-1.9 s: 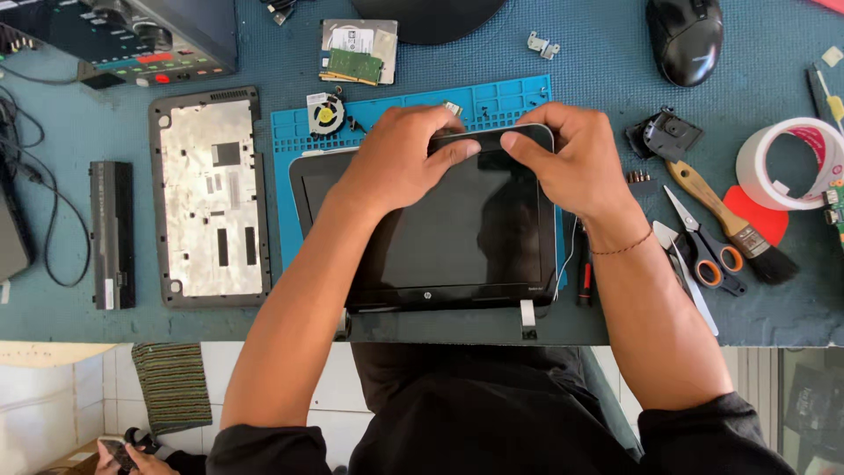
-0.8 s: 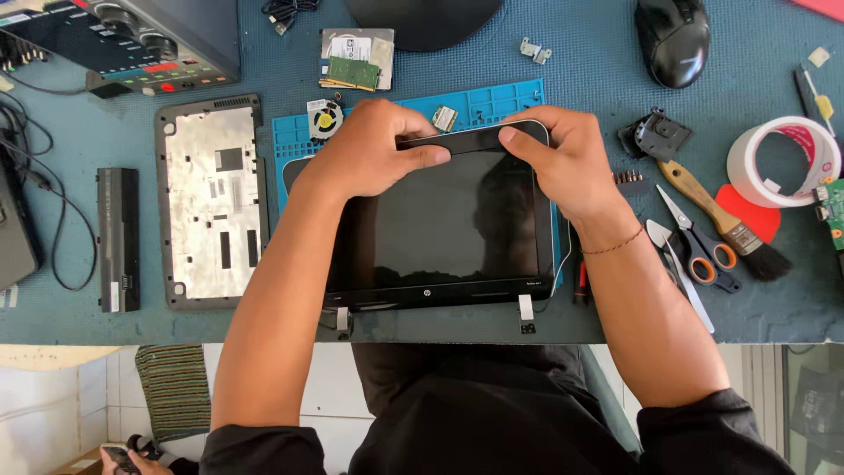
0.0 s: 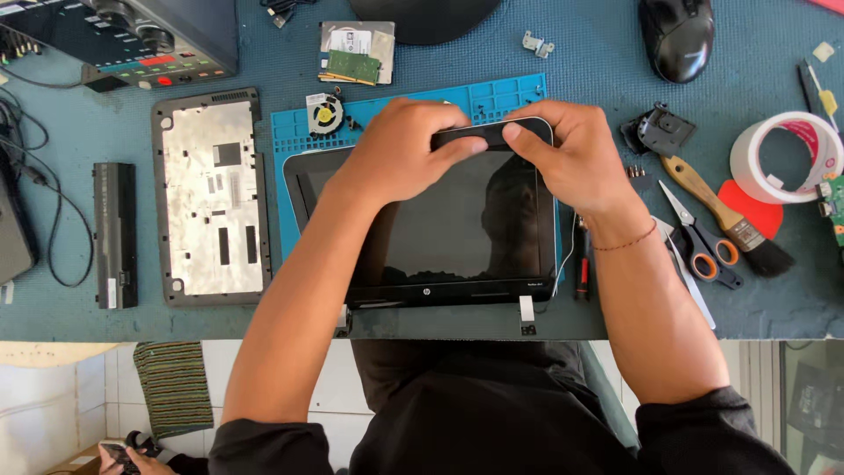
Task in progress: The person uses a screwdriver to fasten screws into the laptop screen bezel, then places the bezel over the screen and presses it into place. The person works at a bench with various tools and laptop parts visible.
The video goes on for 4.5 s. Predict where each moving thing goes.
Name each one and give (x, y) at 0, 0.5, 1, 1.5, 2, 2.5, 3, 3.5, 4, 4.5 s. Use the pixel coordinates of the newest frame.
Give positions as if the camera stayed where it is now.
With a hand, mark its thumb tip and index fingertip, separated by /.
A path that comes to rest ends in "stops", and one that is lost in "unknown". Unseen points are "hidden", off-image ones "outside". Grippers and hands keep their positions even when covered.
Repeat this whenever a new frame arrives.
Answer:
left hand: (480, 145)/(468, 143) (468, 119)/(411, 137) (450, 113)/(436, 134) (427, 154)/(432, 141) (439, 159)/(434, 160) (428, 159)/(424, 168) (443, 199)/(435, 160) (423, 187)/(428, 162) (411, 163)/(405, 152) (409, 158)/(395, 167)
right hand: (517, 129)/(509, 125) (514, 171)/(571, 196) (510, 152)/(573, 171) (518, 168)/(563, 189) (468, 171)/(458, 153) (467, 155)/(469, 164) (460, 160)/(465, 167) (446, 158)/(449, 144) (447, 156)/(449, 142) (420, 156)/(433, 155)

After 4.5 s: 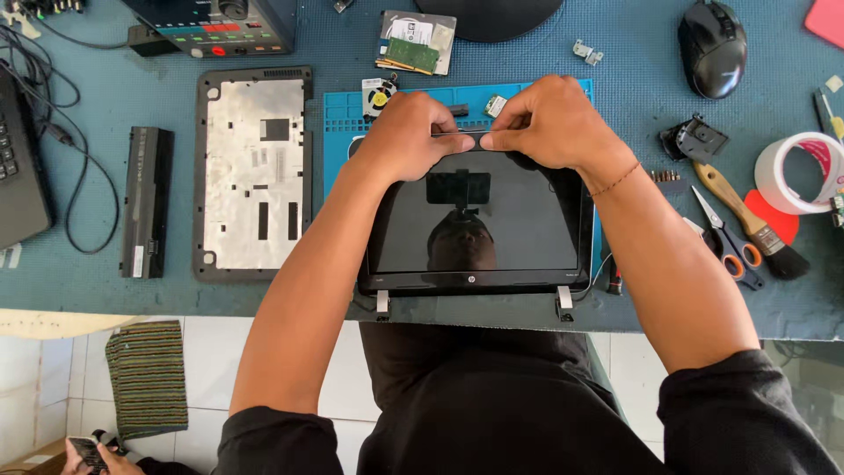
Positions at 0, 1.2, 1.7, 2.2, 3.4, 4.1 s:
left hand: (474, 143)/(457, 151) (427, 153)/(420, 154) (495, 142)/(495, 137) (501, 149)/(494, 154) (504, 146)/(493, 151) (526, 145)/(488, 159)
right hand: (483, 143)/(495, 143) (518, 137)/(517, 140) (505, 146)/(518, 151) (510, 145)/(523, 150) (555, 132)/(552, 149) (544, 138)/(548, 140)

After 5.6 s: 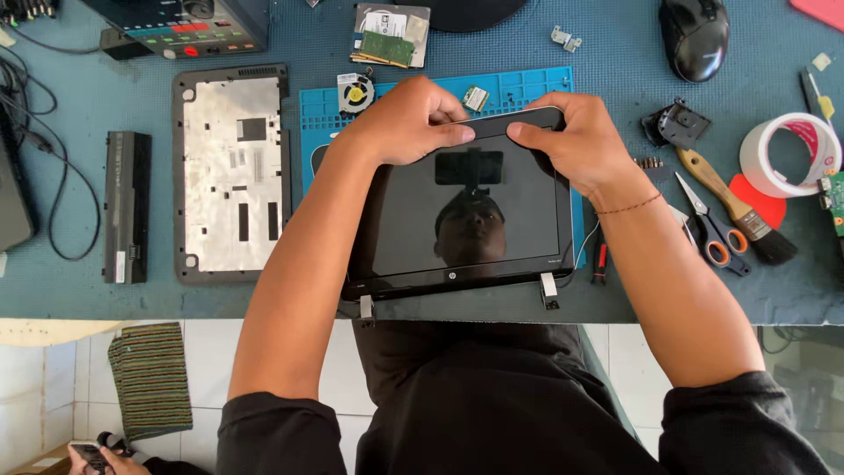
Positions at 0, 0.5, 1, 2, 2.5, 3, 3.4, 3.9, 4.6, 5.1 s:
left hand: (470, 134)/(466, 140) (448, 146)/(447, 130) (433, 152)/(436, 157) (395, 192)/(393, 158) (389, 161)/(381, 137) (405, 151)/(397, 145) (418, 142)/(406, 152) (439, 157)/(427, 152) (458, 151)/(440, 153) (469, 148)/(435, 153)
right hand: (511, 128)/(521, 121) (511, 133)/(522, 120) (480, 161)/(474, 153) (433, 152)/(428, 155) (437, 154)/(425, 134) (429, 153)/(426, 134) (423, 150)/(422, 137) (435, 137)/(448, 150) (462, 131)/(509, 136) (472, 134)/(472, 145)

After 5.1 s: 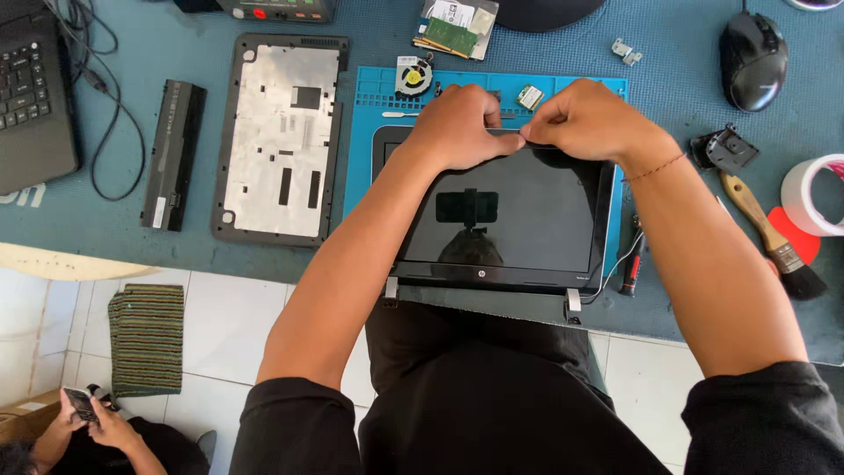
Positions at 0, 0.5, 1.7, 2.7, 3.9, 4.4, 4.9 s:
left hand: (522, 143)/(487, 144) (509, 142)/(495, 145) (525, 149)/(523, 136) (562, 140)/(551, 145) (519, 148)/(527, 126) (494, 168)/(490, 157) (549, 178)/(561, 153)
right hand: (527, 129)/(524, 141) (525, 145)/(528, 145) (593, 148)/(591, 150) (575, 138)/(600, 157) (584, 136)/(577, 141) (603, 155)/(597, 142) (610, 177)/(601, 162)

